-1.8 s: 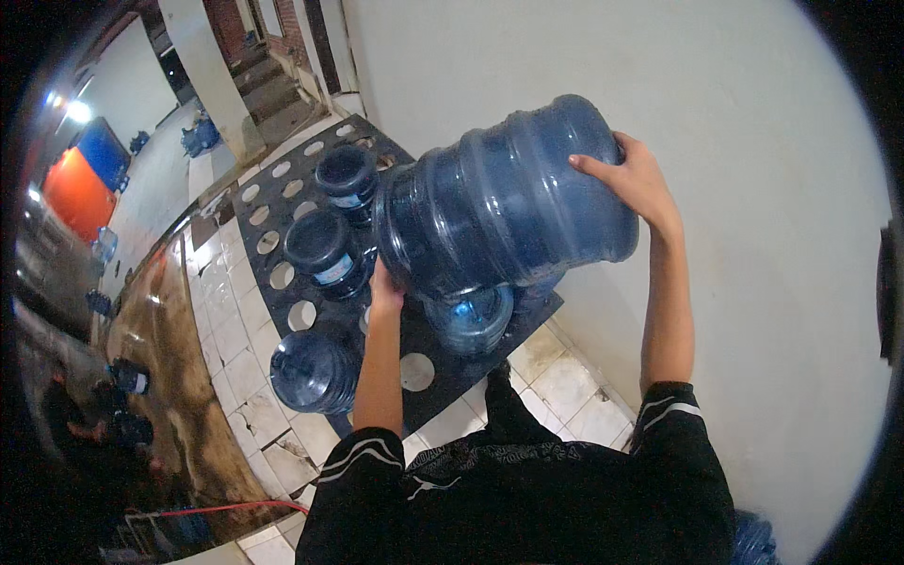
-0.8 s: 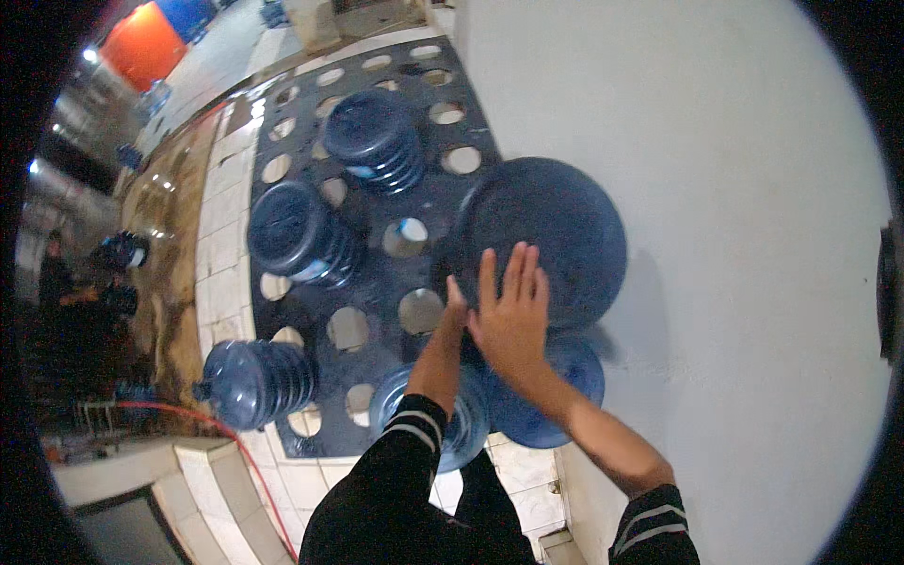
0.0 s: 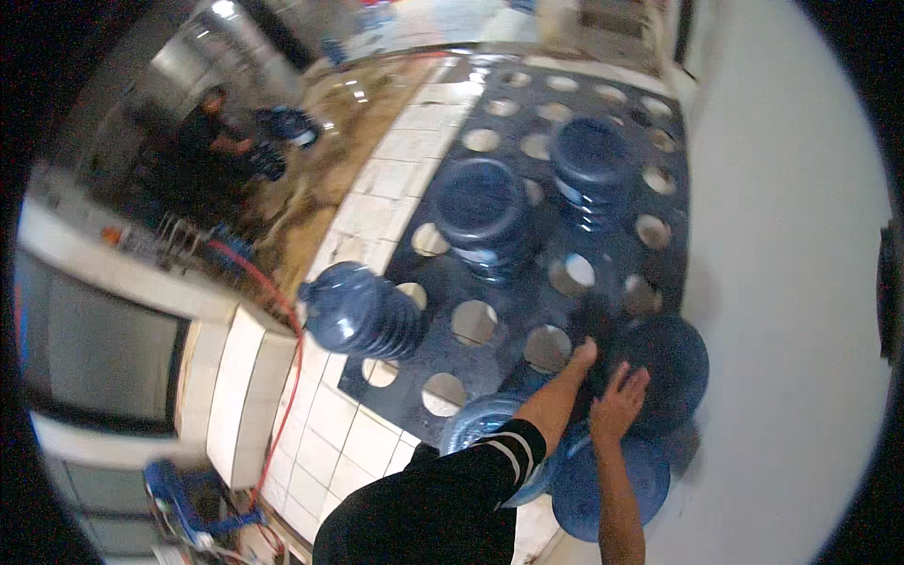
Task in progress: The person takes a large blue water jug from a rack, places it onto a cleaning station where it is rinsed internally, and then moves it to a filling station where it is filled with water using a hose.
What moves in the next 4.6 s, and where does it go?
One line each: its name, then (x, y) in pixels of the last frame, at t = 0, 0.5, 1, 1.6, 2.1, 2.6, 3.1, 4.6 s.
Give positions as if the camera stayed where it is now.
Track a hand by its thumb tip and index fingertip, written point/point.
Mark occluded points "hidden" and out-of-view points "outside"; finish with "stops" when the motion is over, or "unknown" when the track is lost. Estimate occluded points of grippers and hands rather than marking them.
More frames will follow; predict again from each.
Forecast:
left hand: (599, 335)/(598, 345) (361, 409)/(377, 417) outside outside outside outside outside (186, 562)/(190, 561)
right hand: (604, 395)/(629, 364) (512, 366)/(540, 334) (292, 535)/(286, 521) outside outside outside outside outside

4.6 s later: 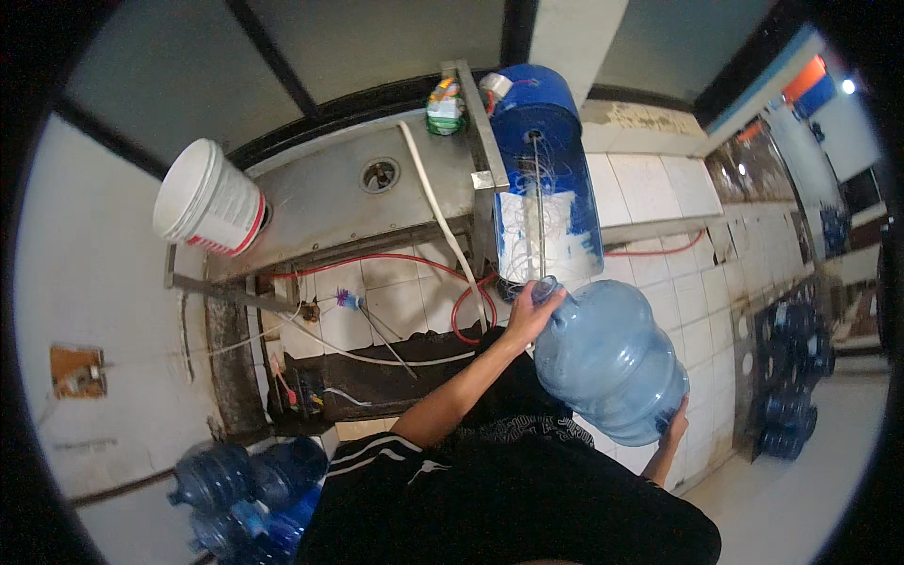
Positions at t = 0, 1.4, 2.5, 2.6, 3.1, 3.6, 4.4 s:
light blue water jug with label: (610, 360) (552, 268) (542, 243) (540, 245) (540, 250) (544, 239) (546, 238)
left hand: (561, 292)/(553, 292) (571, 170)/(563, 159) (510, 113)/(502, 74) stops
right hand: (687, 394)/(666, 410) (575, 322)/(569, 346) (596, 279)/(587, 313) (601, 280)/(590, 311) (601, 287)/(592, 304) (506, 287)/(522, 311) (512, 284)/(537, 311)

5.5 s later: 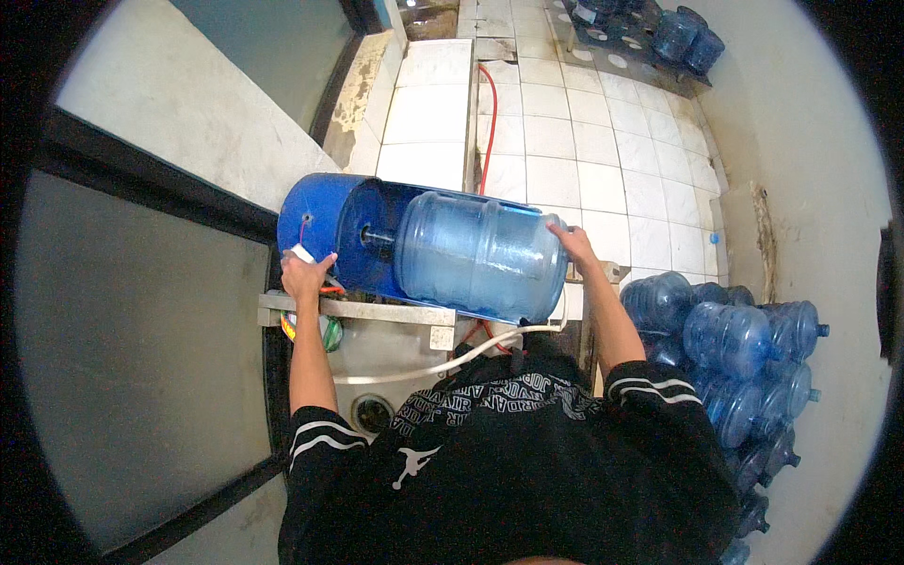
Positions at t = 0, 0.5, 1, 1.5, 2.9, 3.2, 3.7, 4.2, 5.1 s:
light blue water jug with label: (477, 257) (476, 255) (477, 256) (477, 256) (477, 257) (478, 254) (481, 258) (601, 286) (730, 260)
left hand: (332, 259)/(285, 254) (334, 259)/(286, 253) (334, 259)/(285, 254) (335, 257)/(286, 253) (306, 261)/(296, 279) (304, 215)/(285, 227) (394, 230)/(402, 238) (521, 257)/(518, 273) (645, 260)/(660, 270)
right hand: (549, 224)/(565, 232) (533, 309)/(564, 288) (543, 259)/(562, 254) (554, 231)/(558, 245) (527, 318)/(555, 298) (531, 307)/(559, 290) (545, 292)/(564, 292) (669, 309)/(681, 314) (790, 322)/(806, 274)

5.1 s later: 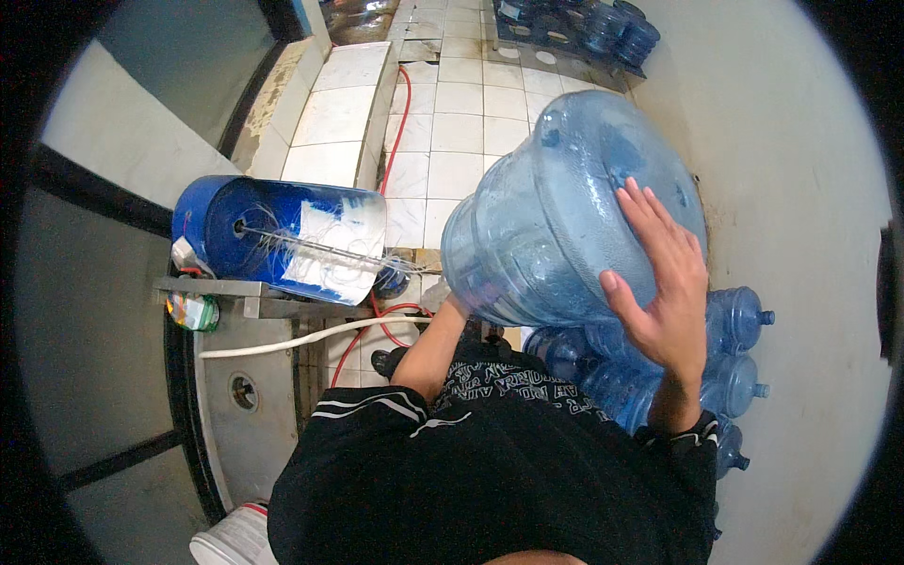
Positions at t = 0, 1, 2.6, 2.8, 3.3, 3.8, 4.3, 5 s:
light blue water jug with label: (565, 219) (417, 127) (192, 391) (212, 378) (162, 431) (170, 417) (166, 424) (167, 427)
left hand: (490, 236)/(516, 248) (322, 230)/(353, 204) (256, 428)/(261, 416) (240, 455)/(242, 444) (185, 445)/(179, 480) (176, 463)/(163, 475) (173, 465)/(166, 482) (183, 454)/(178, 478)

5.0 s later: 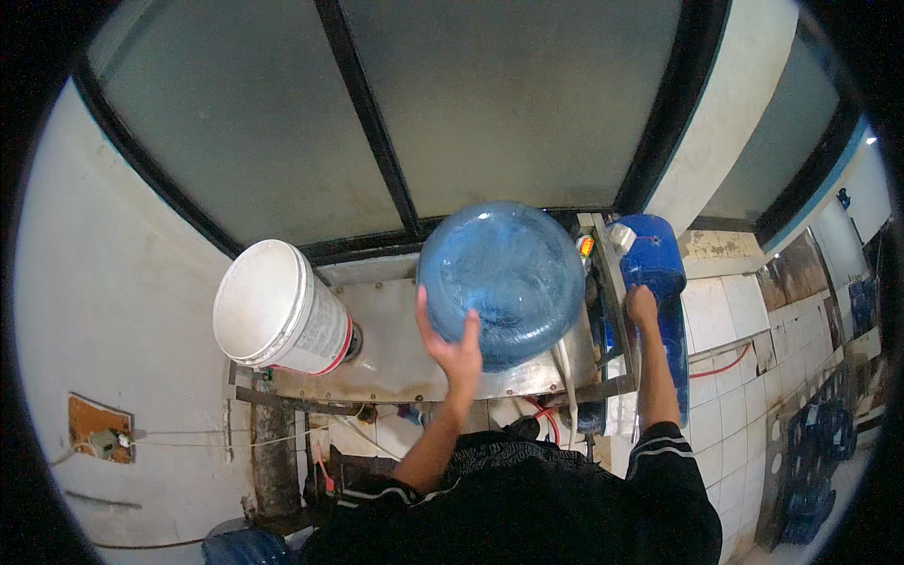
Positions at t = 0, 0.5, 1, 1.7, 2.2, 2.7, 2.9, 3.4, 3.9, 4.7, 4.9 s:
light blue water jug with label: (500, 285) (506, 281) (494, 281) (493, 286) (478, 294) (498, 300) (483, 290) (486, 291) (491, 295) (491, 286) (496, 287)
white hose: (565, 367) (565, 367) (565, 367) (587, 351) (680, 326) (635, 365) (645, 377) (702, 401) (629, 380) (718, 370) (673, 366)
left hand: (469, 307)/(423, 285) (452, 293)/(416, 259) (449, 292)/(413, 251) (459, 260)/(439, 221) (465, 284)/(448, 250) (479, 264)/(478, 243) (451, 228)/(458, 219) (450, 241)/(451, 230) (452, 257)/(453, 242) (450, 264)/(428, 232) (440, 254)/(420, 234)
right hand: (632, 285)/(636, 297) (632, 287)/(633, 294) (628, 274)/(633, 270) (597, 376)/(591, 392) (640, 507)/(616, 506) (613, 557)/(593, 552) outside/(601, 563) outside (642, 554)/(625, 546) (687, 558)/(668, 549) (673, 546)/(655, 535)

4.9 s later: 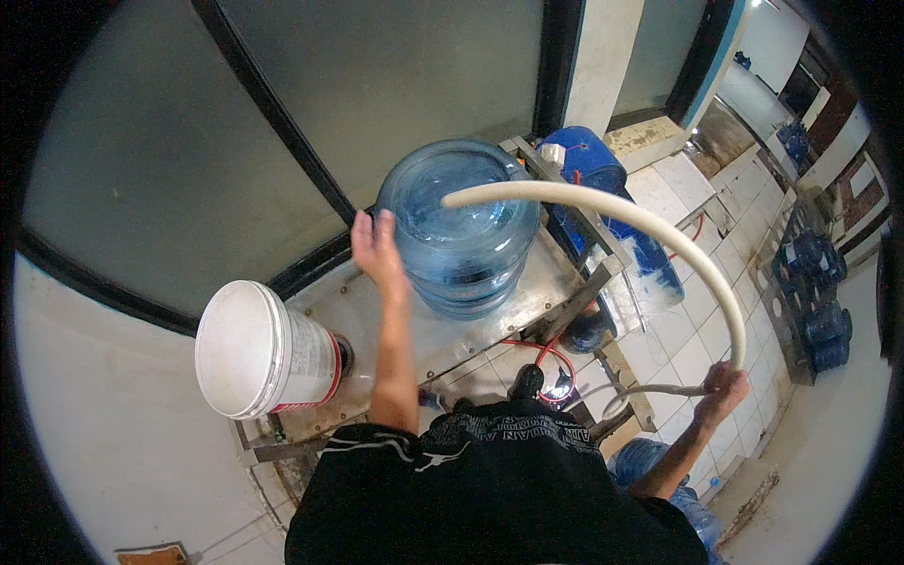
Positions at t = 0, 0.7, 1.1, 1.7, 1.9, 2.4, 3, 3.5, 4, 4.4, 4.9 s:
light blue water jug with label: (459, 229) (458, 226) (458, 226) (449, 228) (456, 227) (459, 222) (410, 249) (433, 240) (496, 193) (641, 283) (734, 435)
white hose: (650, 223) (670, 241) (666, 186) (608, 253) (646, 276) (667, 236) (533, 247) (555, 294) stops
left hand: (394, 219)/(367, 213) (416, 234)/(379, 222) (425, 245)/(381, 237) (381, 232)/(359, 219) (419, 254)/(377, 243) (418, 247)/(377, 240) (417, 319)/(434, 323) (352, 273)/(361, 266) (398, 178)/(417, 154) (724, 289)/(697, 163) (768, 453)/(795, 391)
right hand: (741, 374)/(718, 378) (757, 387)/(731, 393) (727, 339)/(705, 356) (727, 376)/(702, 382) (743, 399)/(720, 407) (719, 371)/(701, 386) (546, 255)/(548, 270) (521, 221)/(528, 217) (596, 180)/(571, 170) (732, 297)/(714, 268) (741, 486)/(744, 463)

